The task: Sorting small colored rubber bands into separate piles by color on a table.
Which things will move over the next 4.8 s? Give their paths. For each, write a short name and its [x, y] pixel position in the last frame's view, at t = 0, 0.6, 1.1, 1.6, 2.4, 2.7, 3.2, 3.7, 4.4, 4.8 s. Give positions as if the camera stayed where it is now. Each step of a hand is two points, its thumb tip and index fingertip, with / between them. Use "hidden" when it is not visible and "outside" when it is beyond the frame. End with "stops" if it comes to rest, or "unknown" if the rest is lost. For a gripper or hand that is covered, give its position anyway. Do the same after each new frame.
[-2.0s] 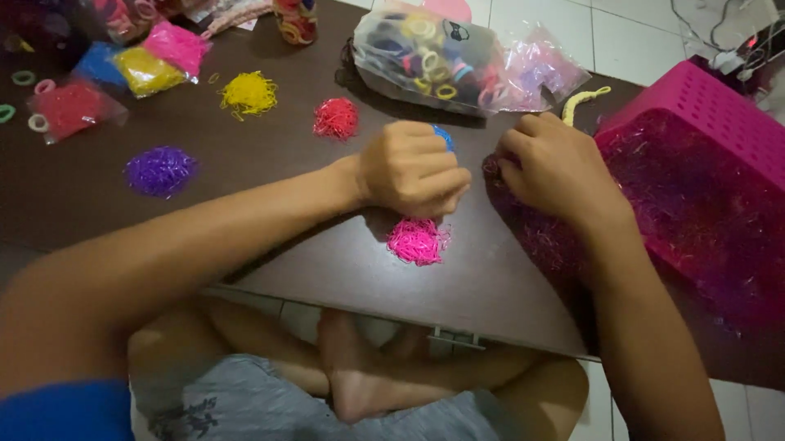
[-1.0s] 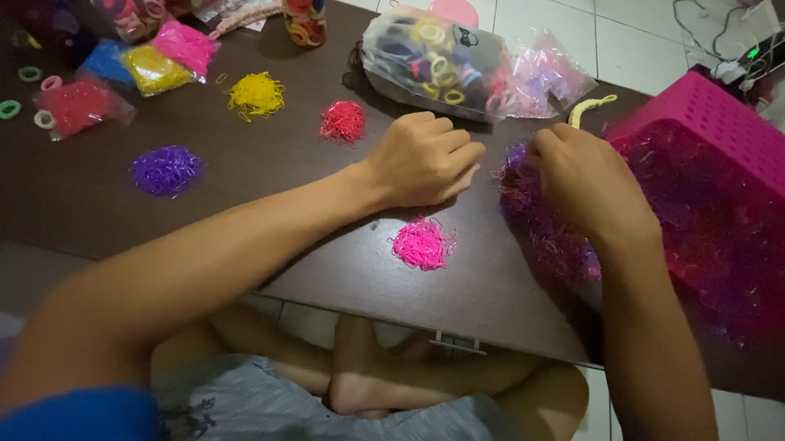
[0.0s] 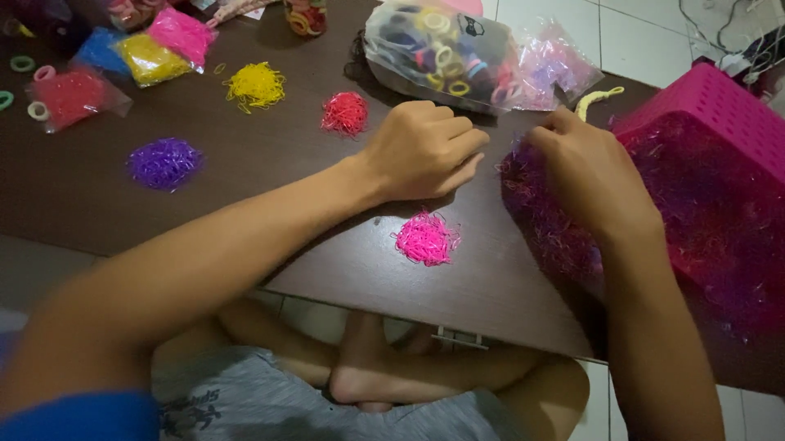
small blue rubber band: hidden hidden hidden hidden [502, 158] [493, 152] [485, 148] hidden hidden hidden
right hand: [554, 159]/[540, 148] [539, 151]/[543, 150] [551, 156]/[547, 141] [526, 162]/[523, 157] [504, 158]/[514, 153] [495, 151]/[501, 151] [496, 151]/[498, 143] [538, 154]/[535, 145] [535, 160]/[543, 148] [533, 170]/[550, 160]

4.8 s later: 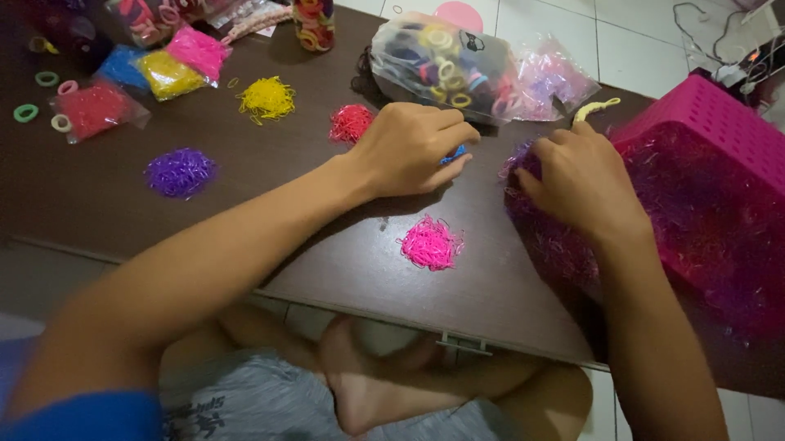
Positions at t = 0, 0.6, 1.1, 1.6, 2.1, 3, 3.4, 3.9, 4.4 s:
small red rubber band: hidden hidden hidden hidden hidden [484, 149] [406, 96] [370, 99] hidden
left hand: [464, 152]/[468, 138] [463, 150]/[468, 136] [463, 150]/[468, 135] [462, 150]/[467, 135] [465, 152]/[461, 140] [477, 149]/[471, 147] [401, 91]/[393, 85] [357, 90]/[361, 87] [410, 126]/[409, 104]
right hand: [529, 174]/[546, 164] [525, 172]/[521, 160] [536, 161]/[537, 152] [522, 158]/[526, 149] [530, 154]/[525, 149] [495, 148]/[496, 146] [520, 138]/[511, 136] [544, 149]/[539, 147] [542, 136]/[529, 128]

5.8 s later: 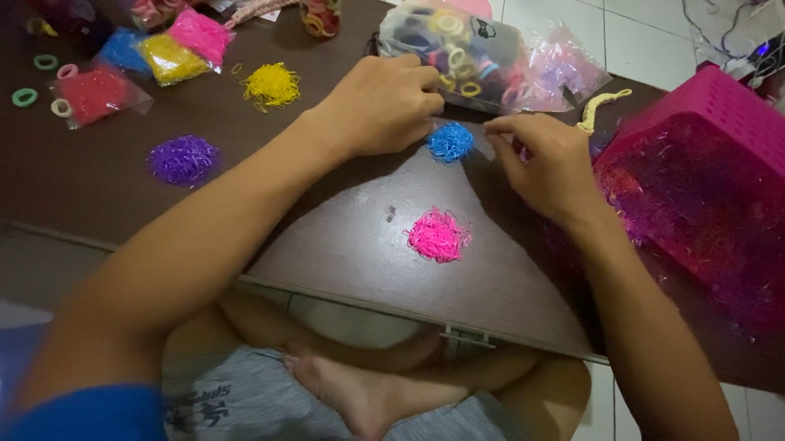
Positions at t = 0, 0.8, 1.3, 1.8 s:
right hand: [497, 138]/[492, 125] [525, 164]/[522, 150] [534, 165]/[529, 154] [522, 173]/[520, 159]

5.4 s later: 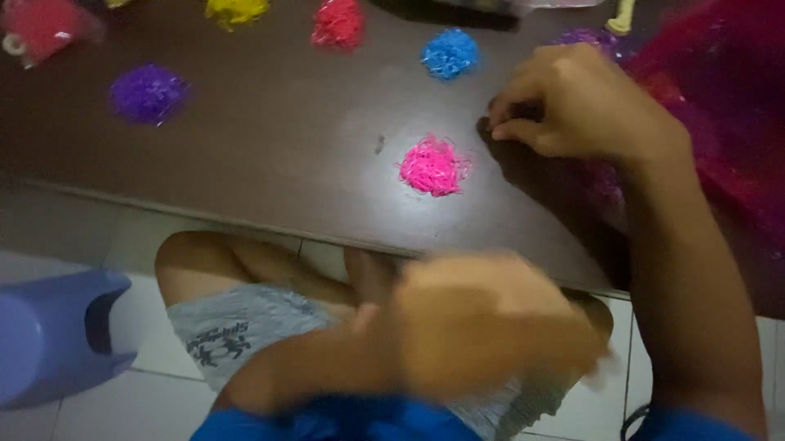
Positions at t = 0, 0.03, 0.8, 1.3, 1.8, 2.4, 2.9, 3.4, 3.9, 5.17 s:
small purple rubber band: [492, 130] [490, 129] [478, 90] [474, 91] [146, 28] [118, 73] hidden hidden hidden hidden
small yellow rubber band: hidden hidden hidden hidden hidden hidden hidden hidden [513, 83] outside
right hand: [509, 137]/[497, 122] [512, 135]/[501, 122] [486, 97]/[495, 79] [483, 88]/[490, 74] [491, 90]/[485, 60] [547, 40]/[538, 29] [541, 90]/[533, 75] [534, 111]/[534, 92] [545, 87]/[538, 75] [515, 94]/[514, 77]

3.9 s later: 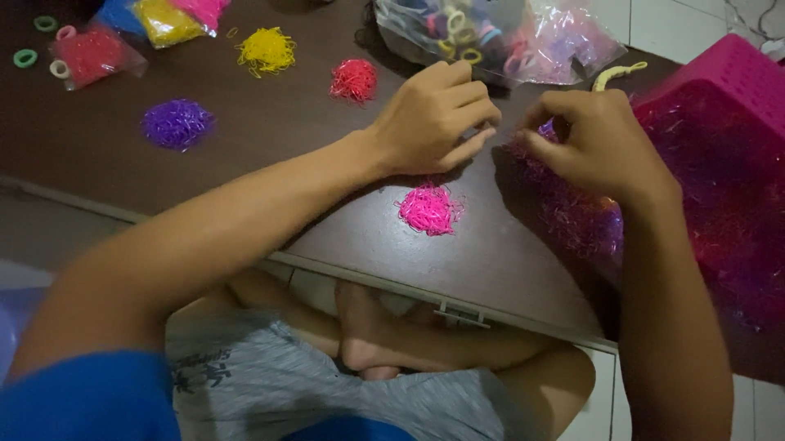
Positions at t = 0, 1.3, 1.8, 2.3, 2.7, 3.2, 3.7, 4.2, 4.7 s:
small yellow rubber band: [505, 132] [337, 9] hidden hidden hidden hidden hidden hidden hidden
left hand: [489, 129]/[490, 119] [322, 21]/outside unknown
right hand: [533, 138]/[527, 128] [507, 142]/[507, 128] [506, 145]/[505, 130] [545, 134]/[526, 121] [524, 168]/[521, 150] [560, 139]/[546, 126] [565, 130]/[548, 114] [559, 119]/[544, 112] [568, 153]/[556, 141]

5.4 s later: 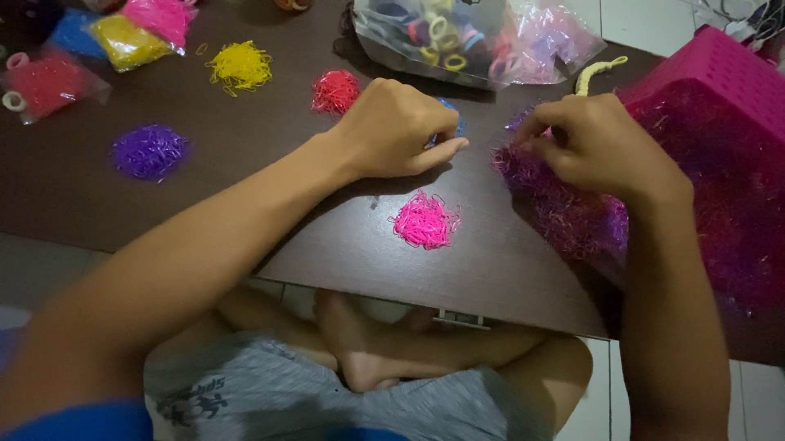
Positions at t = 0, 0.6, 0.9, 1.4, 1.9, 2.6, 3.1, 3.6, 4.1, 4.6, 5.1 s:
small red rubber band: hidden hidden hidden hidden hidden hidden hidden hidden hidden [491, 154] [409, 70]
left hand: [456, 139]/[434, 141] [452, 142]/[431, 142] [451, 143]/[431, 141] [452, 141]/[431, 141] [453, 163]/[439, 151] [450, 162]/[443, 152] [450, 164]/[440, 152] [450, 164]/[441, 152] [450, 163]/[441, 152] [462, 156]/[465, 135] [394, 62]/[385, 59]
right hand: [544, 147]/[523, 136] [520, 158]/[514, 139] [504, 168]/[506, 149] [526, 133]/[527, 124] [516, 175]/[510, 160] [527, 145]/[529, 135] [523, 173]/[514, 151] [522, 169]/[513, 149] [536, 160]/[532, 146] [498, 139]/[500, 138] [497, 124]/[499, 118]

